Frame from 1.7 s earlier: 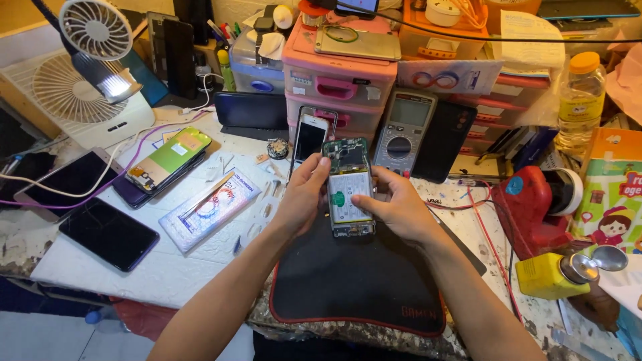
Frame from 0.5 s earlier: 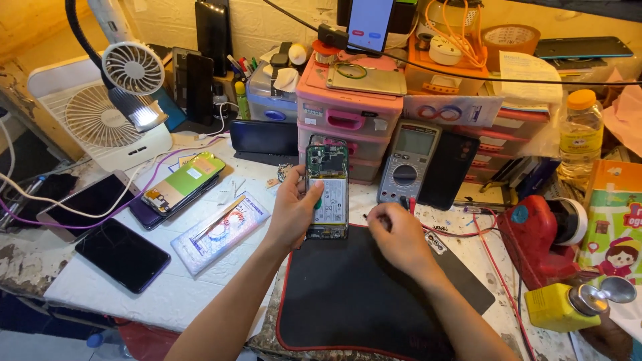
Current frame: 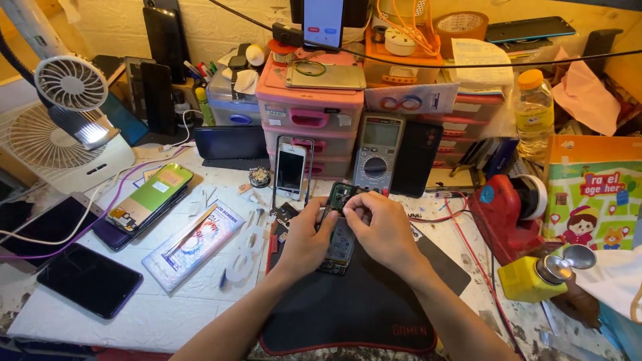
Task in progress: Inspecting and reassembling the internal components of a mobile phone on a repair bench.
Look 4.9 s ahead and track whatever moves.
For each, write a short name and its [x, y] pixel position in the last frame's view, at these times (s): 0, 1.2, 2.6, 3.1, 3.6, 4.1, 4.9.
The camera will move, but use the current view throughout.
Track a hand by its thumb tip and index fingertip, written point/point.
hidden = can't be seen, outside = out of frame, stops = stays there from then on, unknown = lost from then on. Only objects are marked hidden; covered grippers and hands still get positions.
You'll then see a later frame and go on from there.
left hand: [333, 212]/[339, 206] [328, 210]/[332, 195] [330, 214]/[334, 209] [332, 217]/[333, 201] [331, 212]/[336, 197] stops
right hand: [347, 209]/[345, 209] [340, 210]/[356, 179] [342, 212]/[348, 183] [342, 213]/[352, 184] [340, 216]/[351, 187] [338, 210]/[346, 185] [338, 211]/[346, 185]

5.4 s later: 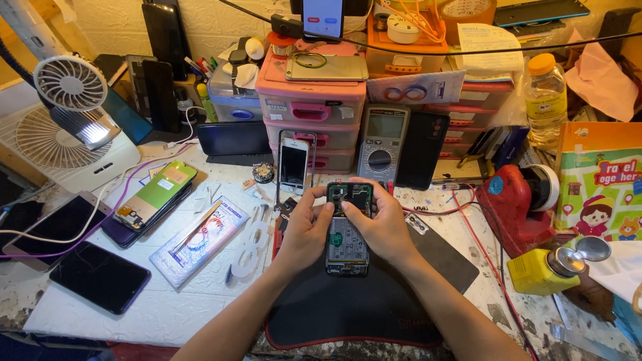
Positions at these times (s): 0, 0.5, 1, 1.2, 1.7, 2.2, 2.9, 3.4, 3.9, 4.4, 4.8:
opened phone with exposed battery: [348, 231] [351, 233] [353, 233] [351, 233] [347, 235] [347, 237] [348, 235] [348, 226] [344, 218] [332, 206] [338, 192]
left hand: [333, 206]/[339, 192] [324, 205]/[337, 195] [326, 207]/[337, 195] [327, 208]/[334, 198] [332, 204]/[339, 197] [333, 205]/[342, 205] [327, 200]/[336, 198] [335, 209]/[334, 190] [331, 207]/[326, 184] [320, 198]/[311, 175] [327, 199]/[333, 186]
right hand: [339, 205]/[347, 180] [345, 204]/[345, 193] [344, 202]/[344, 194] [343, 204]/[344, 191] [340, 205]/[343, 196] [342, 203]/[344, 202] [342, 201]/[342, 197] [356, 194]/[346, 189] [358, 197]/[348, 188] [344, 209]/[338, 193] [352, 196]/[347, 180]

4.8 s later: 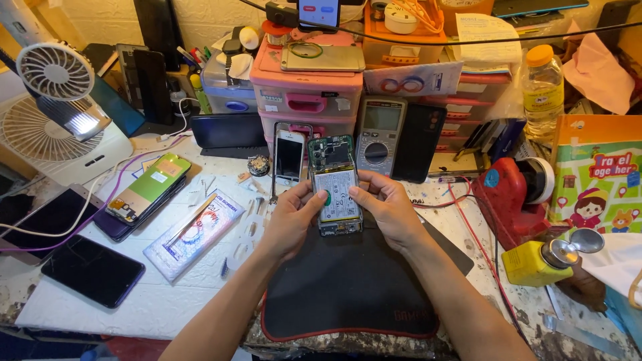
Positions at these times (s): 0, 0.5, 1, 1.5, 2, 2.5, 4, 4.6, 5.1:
opened phone with exposed battery: [335, 186] [334, 187] [333, 187] [333, 188] [332, 189] [344, 205] [358, 276] [343, 218] [312, 184]
hollow grey phone frame: [293, 158] [293, 158] [293, 158] [293, 158] [293, 158] [293, 158] [294, 155] [383, 152] [412, 215]
left hand: [323, 193]/[330, 180] [325, 194]/[330, 180] [325, 194]/[330, 180] [323, 195]/[330, 181] [323, 196]/[331, 180] [335, 206]/[343, 200] [353, 272]/[371, 266] [334, 216]/[349, 201] [304, 185]/[306, 165]
right hand: [349, 190]/[344, 174] [349, 191]/[344, 175] [346, 196]/[343, 174] [346, 198]/[343, 176] [348, 200]/[348, 179] [356, 213]/[353, 203] [310, 168]/[313, 176] [379, 173]/[385, 188] [419, 193]/[419, 188]

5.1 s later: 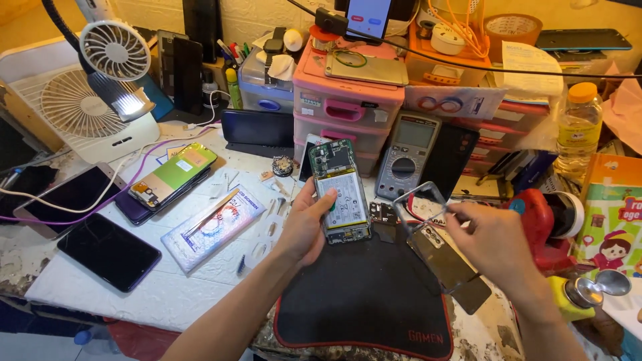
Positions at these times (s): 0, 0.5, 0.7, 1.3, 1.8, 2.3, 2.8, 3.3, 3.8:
opened phone with exposed battery: [339, 192] [335, 189] [348, 200] [279, 162] [280, 162] [281, 163] [293, 173] [315, 178] [326, 180]
hollow grey phone frame: [437, 236] [399, 225] [372, 218] [399, 260] [391, 261] stops
small black phone speaker cover: [304, 208] [304, 208] [304, 208] [304, 208] [304, 208] [311, 213] [390, 209] [394, 214] [373, 215]
left hand: [332, 192]/[335, 172] [318, 182]/[327, 170] [321, 186]/[347, 180] [241, 150]/[268, 139] [239, 151]/[259, 138] [244, 152]/[265, 140] [261, 160]/[285, 153] [306, 185]/[304, 163] [338, 208]/[315, 164]
right hand: [446, 214]/[446, 209] [411, 204]/[411, 205] [387, 199]/[387, 201] [399, 236]/[403, 239] [332, 215]/[331, 208] [312, 209]/[321, 198] [386, 201]/[385, 196] [393, 208]/[393, 206] [376, 217]/[375, 215]

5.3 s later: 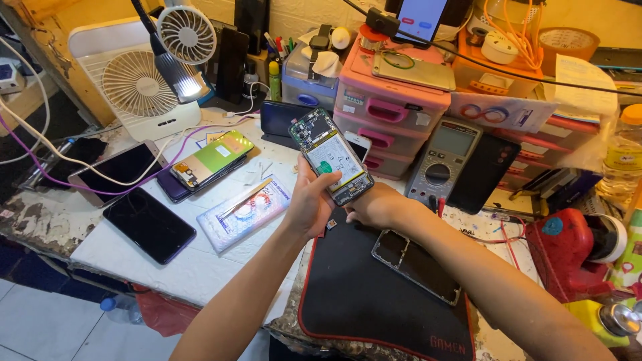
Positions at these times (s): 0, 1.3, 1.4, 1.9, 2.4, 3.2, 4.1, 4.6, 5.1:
opened phone with exposed battery: [331, 156] [327, 158] [332, 160] [374, 183] [378, 190] [376, 186] [378, 188] [377, 189] [375, 184]
small black phone speaker cover: hidden [385, 221] [397, 223] [420, 229] [404, 238] [431, 224] [428, 227] [410, 235] [424, 240]
left hand: [339, 175]/[315, 139] [330, 173]/[311, 140] [339, 180]/[318, 137] [376, 226]/[366, 163] [376, 238]/[368, 171] [376, 238]/[362, 166] [381, 233]/[369, 167] [378, 240]/[367, 167] [376, 235]/[367, 164]
right hand: [346, 218]/[352, 217] [378, 213]/[366, 209] [393, 214]/[384, 206] [428, 225]/[428, 213] [410, 229]/[413, 219] [439, 218]/[443, 209] [435, 220]/[440, 212] [416, 228]/[422, 225] [429, 233]/[426, 220]

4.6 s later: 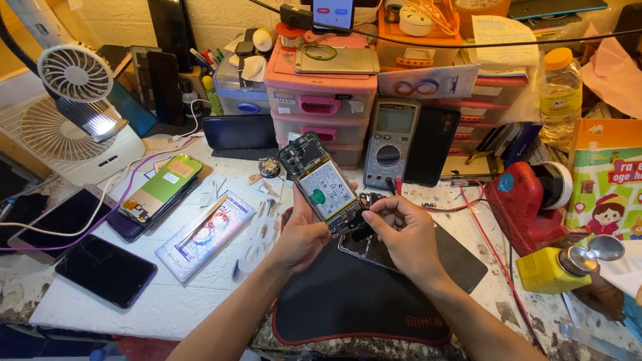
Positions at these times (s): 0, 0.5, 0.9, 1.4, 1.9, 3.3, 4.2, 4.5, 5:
small black phone speaker cover: [359, 224] [369, 227] [352, 223] [349, 223] [348, 222] [371, 220] [350, 219] stops
left hand: [333, 234]/[308, 165] [328, 230]/[306, 162] [328, 235]/[312, 166] [330, 240]/[316, 167] [331, 240]/[314, 168] [332, 234]/[314, 168] [329, 239]/[321, 169] [329, 241]/[319, 169] [331, 243]/[315, 172]
right hand: [367, 215]/[373, 210] [377, 218]/[372, 206] [365, 216]/[366, 204] [363, 218]/[367, 207] [360, 220]/[363, 208] [368, 225]/[357, 210] [368, 218]/[370, 208] [362, 217]/[365, 209] [361, 217]/[364, 209]

